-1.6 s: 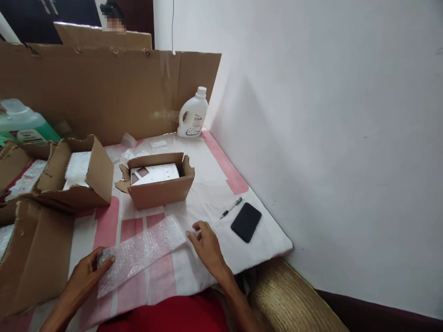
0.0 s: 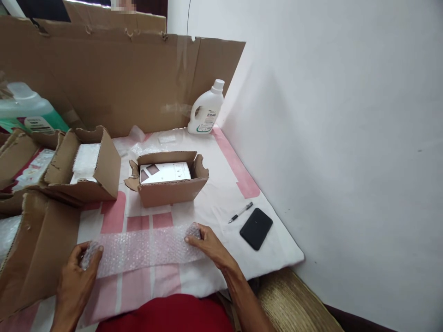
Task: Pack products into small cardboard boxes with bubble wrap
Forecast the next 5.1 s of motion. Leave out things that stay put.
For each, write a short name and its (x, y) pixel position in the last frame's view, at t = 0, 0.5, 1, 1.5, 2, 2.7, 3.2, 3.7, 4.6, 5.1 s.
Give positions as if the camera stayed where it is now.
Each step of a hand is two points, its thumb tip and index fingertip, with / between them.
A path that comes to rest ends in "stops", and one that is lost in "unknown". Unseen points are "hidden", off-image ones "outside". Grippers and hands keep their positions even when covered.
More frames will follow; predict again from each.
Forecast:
bubble wrap sheet: (143, 250) (172, 246) (170, 247) (168, 252) (162, 244) (173, 242) (177, 243) (176, 239) (170, 139) (172, 159)
left hand: (102, 246)/(95, 246) (175, 250)/(170, 235) (140, 241)/(135, 239) (153, 248)/(144, 254) (148, 258)/(135, 272) (159, 263)/(165, 251) (162, 249)/(170, 241) (169, 235)/(169, 223) unknown
right hand: (184, 239)/(190, 241) (187, 235)/(190, 239) (191, 231)/(193, 230) (172, 251)/(174, 241) (148, 282)/(148, 275) (175, 250)/(173, 252) (176, 260)/(179, 243) (186, 240)/(186, 235) (187, 167)/(190, 173) (192, 161)/(196, 165)

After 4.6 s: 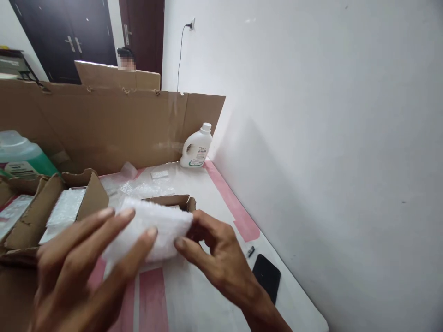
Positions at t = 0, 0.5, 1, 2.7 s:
small cardboard box with white product carton: (166, 205) (166, 205) (166, 205) (160, 253)
bubble wrap sheet: (151, 231) (159, 217) (163, 230) (168, 245)
right hand: (174, 240)/(179, 243) (183, 212)/(188, 217) (170, 225)/(171, 214) (206, 236)/(192, 225)

